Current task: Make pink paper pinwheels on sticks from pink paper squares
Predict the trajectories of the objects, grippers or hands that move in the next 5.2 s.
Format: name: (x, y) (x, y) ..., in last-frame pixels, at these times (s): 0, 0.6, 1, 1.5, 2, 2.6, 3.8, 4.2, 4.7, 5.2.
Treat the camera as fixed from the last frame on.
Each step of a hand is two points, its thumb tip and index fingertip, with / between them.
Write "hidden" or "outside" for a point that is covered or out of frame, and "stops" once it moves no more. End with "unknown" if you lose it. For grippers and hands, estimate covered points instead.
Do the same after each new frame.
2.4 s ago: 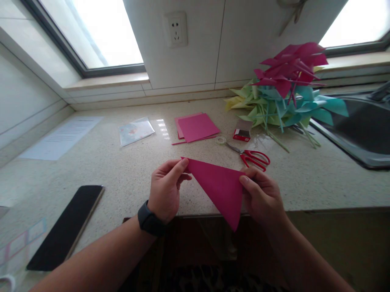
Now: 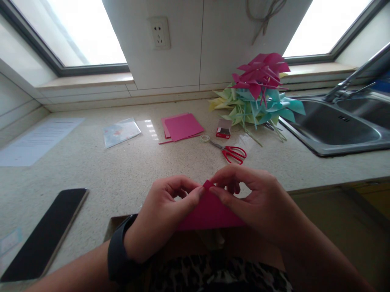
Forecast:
folded pink paper triangle: (209, 211) (208, 211) (207, 212) (203, 186) (202, 185) (203, 185) (202, 185) (199, 183) stops
left hand: (206, 190)/(208, 194) (205, 190)/(208, 193) (205, 187)/(205, 194) (187, 173)/(188, 179) (187, 172)/(186, 177) (186, 171)/(185, 176) (186, 172)/(186, 176) (186, 169)/(185, 174) (187, 169)/(185, 173) (184, 167)/(182, 171)
right hand: (211, 188)/(210, 187) (212, 189)/(210, 189) (216, 191)/(213, 186) (228, 181)/(220, 172) (240, 164)/(237, 165) (244, 161)/(243, 162) (251, 159)/(250, 161) (216, 177)/(209, 173) (212, 178)/(207, 179) (203, 187)/(198, 191)

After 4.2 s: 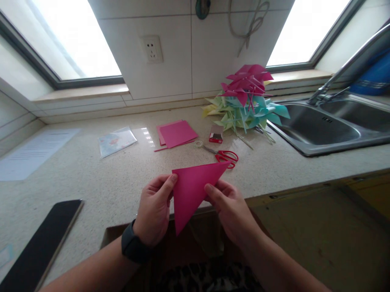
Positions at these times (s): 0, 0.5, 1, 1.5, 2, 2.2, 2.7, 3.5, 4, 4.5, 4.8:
folded pink paper triangle: (191, 188) (191, 188) (190, 186) (190, 183) (189, 182) (188, 186) (192, 187) (191, 181) (192, 180) (194, 183) (194, 183)
left hand: (178, 174)/(178, 180) (179, 175)/(178, 178) (176, 173)/(175, 177) (175, 172)/(174, 175) (175, 170)/(174, 174) (179, 172)/(179, 176) (189, 172)/(189, 178) (186, 169)/(186, 166) (190, 219)/(191, 192) (183, 219)/(190, 193) (183, 219)/(190, 193)
right hand: (207, 181)/(201, 178) (204, 182)/(200, 184) (196, 191)/(192, 195) (186, 203)/(182, 205) (182, 205)/(182, 218) (193, 202)/(195, 210) (195, 219)/(188, 192) (188, 223)/(186, 187) (196, 223)/(189, 187) (231, 206)/(223, 179) (239, 201)/(236, 178)

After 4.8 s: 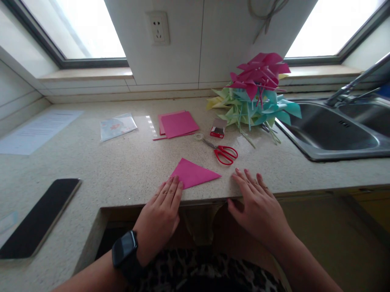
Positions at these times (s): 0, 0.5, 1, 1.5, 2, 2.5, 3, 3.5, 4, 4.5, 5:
folded pink paper triangle: (190, 175) (193, 173) (191, 175) (192, 177) (194, 178) (194, 178) (194, 179) (194, 179) (187, 178) (189, 178) (210, 216)
left hand: (174, 208)/(184, 184) (184, 209)/(191, 186) (178, 211)/(180, 189) (169, 214)/(170, 192) (168, 213)/(171, 192) (190, 217)/(195, 192) (188, 214)/(194, 195) (177, 214)/(179, 194) (163, 214)/(163, 195) (185, 207)/(190, 190) (192, 223)/(201, 221)
right hand: (233, 198)/(232, 175) (194, 209)/(190, 184) (202, 206)/(192, 182) (227, 203)/(217, 181) (235, 203)/(225, 182) (227, 204)/(225, 184) (198, 216)/(189, 194) (224, 209)/(213, 190) (236, 205)/(229, 188) (236, 216)/(227, 201) (243, 224)/(240, 221)

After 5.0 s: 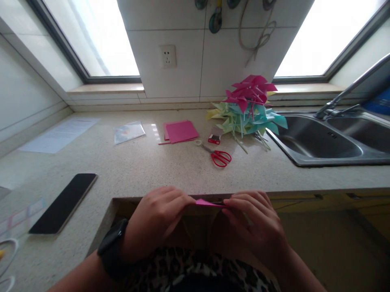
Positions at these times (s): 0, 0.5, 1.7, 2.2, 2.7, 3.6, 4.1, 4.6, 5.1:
folded pink paper triangle: (203, 203) (196, 186) (195, 185) (195, 185) (199, 188) (198, 194) (194, 214) (195, 208) (200, 208)
left hand: (188, 207)/(196, 206) (179, 185)/(185, 177) (185, 197)/(182, 178) (175, 198)/(179, 178) (179, 202)/(181, 203) (182, 206)/(187, 197) (185, 188)/(191, 204) (191, 194)/(192, 200) (199, 213)/(204, 214)
right hand: (229, 210)/(226, 206) (209, 173)/(208, 174) (210, 184)/(204, 174) (221, 182)/(216, 173) (215, 205)/(209, 193) (219, 201)/(215, 202) (219, 208)/(210, 209) (202, 225)/(194, 221) (206, 209)/(204, 213)

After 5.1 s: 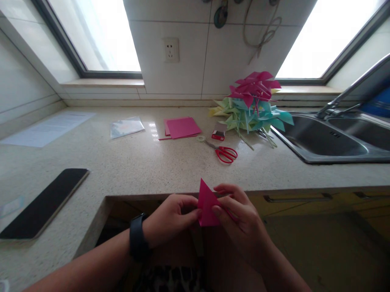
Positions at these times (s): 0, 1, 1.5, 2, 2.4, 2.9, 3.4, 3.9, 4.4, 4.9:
folded pink paper triangle: (208, 207) (220, 208) (218, 214) (214, 223) (211, 223) (212, 225) (212, 225) (212, 224) (209, 217) (210, 215)
left hand: (207, 212)/(211, 214) (206, 215)/(204, 213) (206, 214)/(203, 202) (209, 220)/(211, 216) (208, 219)/(210, 212) (208, 220)/(210, 213) (208, 220)/(210, 213) (208, 218)/(210, 212) (204, 208)/(207, 205) (203, 206)/(207, 204)
right hand: (215, 207)/(212, 212) (222, 207)/(219, 207) (221, 206)/(228, 198) (228, 205)/(226, 201) (230, 205)/(228, 203) (230, 206)/(228, 204) (230, 204)/(229, 203) (229, 204)/(228, 203) (232, 202)/(230, 203) (234, 202)/(233, 202)

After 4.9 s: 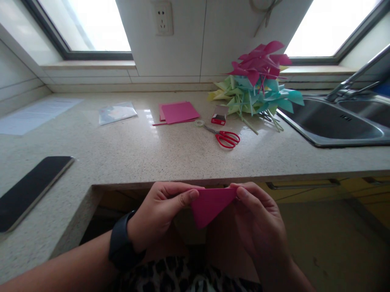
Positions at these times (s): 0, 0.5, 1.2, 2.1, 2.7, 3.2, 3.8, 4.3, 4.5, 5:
folded pink paper triangle: (209, 203) (207, 206) (210, 204) (210, 204) (202, 207) (204, 210) (203, 206) (204, 218) (210, 215) (215, 210)
left hand: (201, 192)/(206, 190) (201, 196)/(206, 195) (200, 195)/(207, 192) (198, 196)/(205, 194) (197, 202)/(209, 197) (201, 205)/(208, 193) (200, 196)/(204, 199) (205, 206)/(211, 208) (206, 205)/(209, 203) (204, 197)/(205, 202)
right hand: (238, 187)/(236, 188) (231, 192)/(231, 193) (234, 194)/(233, 190) (241, 191)/(237, 187) (217, 200)/(216, 199) (218, 200)/(220, 204) (220, 198)/(220, 204) (207, 199)/(206, 206) (213, 194)/(211, 202) (219, 190)/(216, 195)

